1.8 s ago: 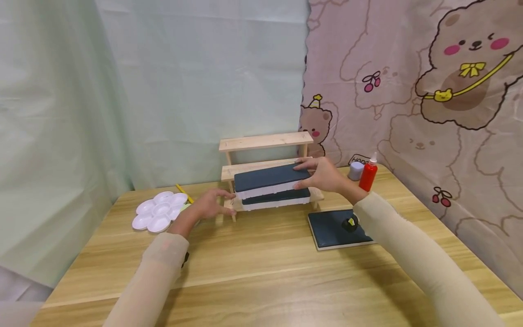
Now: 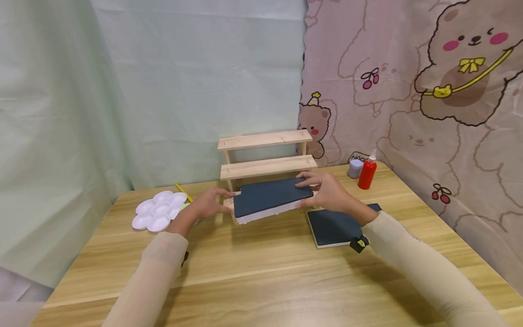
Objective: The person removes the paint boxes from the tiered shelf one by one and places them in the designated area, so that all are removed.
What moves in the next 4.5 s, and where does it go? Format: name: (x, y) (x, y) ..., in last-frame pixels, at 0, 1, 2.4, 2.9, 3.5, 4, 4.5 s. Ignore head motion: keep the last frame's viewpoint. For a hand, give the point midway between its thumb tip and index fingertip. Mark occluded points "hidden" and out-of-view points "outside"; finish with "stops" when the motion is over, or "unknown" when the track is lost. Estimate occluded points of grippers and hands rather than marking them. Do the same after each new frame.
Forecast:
dark blue-lidded white paint box: (274, 199) (276, 213) (277, 225) (276, 226) (275, 230) stops
right hand: (287, 197) (291, 206) (290, 218) (287, 220) (286, 224) (286, 229) (287, 234)

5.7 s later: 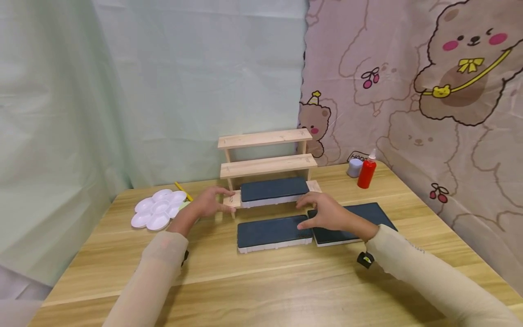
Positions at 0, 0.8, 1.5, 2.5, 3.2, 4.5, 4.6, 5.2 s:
dark blue-lidded white paint box: (275, 191) (275, 191) (275, 191) (275, 191) (274, 191) (274, 193) (275, 194) (272, 201)
right hand: (288, 219) (287, 195) (283, 191) (283, 190) (282, 192) (284, 194) (284, 194) (283, 199)

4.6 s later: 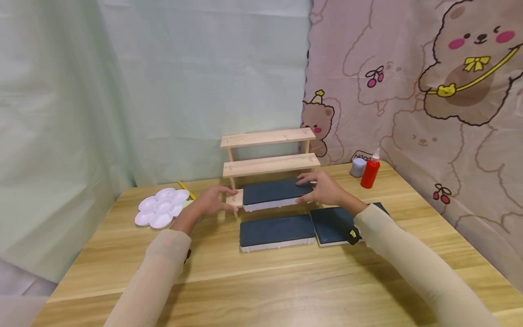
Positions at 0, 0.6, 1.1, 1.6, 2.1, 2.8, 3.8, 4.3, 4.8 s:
dark blue-lidded white paint box: (278, 193) (275, 201) (271, 206) (271, 214) (270, 222) (273, 235) (276, 251) (278, 259) (281, 264)
right hand: (287, 194) (286, 199) (283, 204) (283, 210) (283, 217) (286, 230) (289, 245) (292, 251) (294, 258)

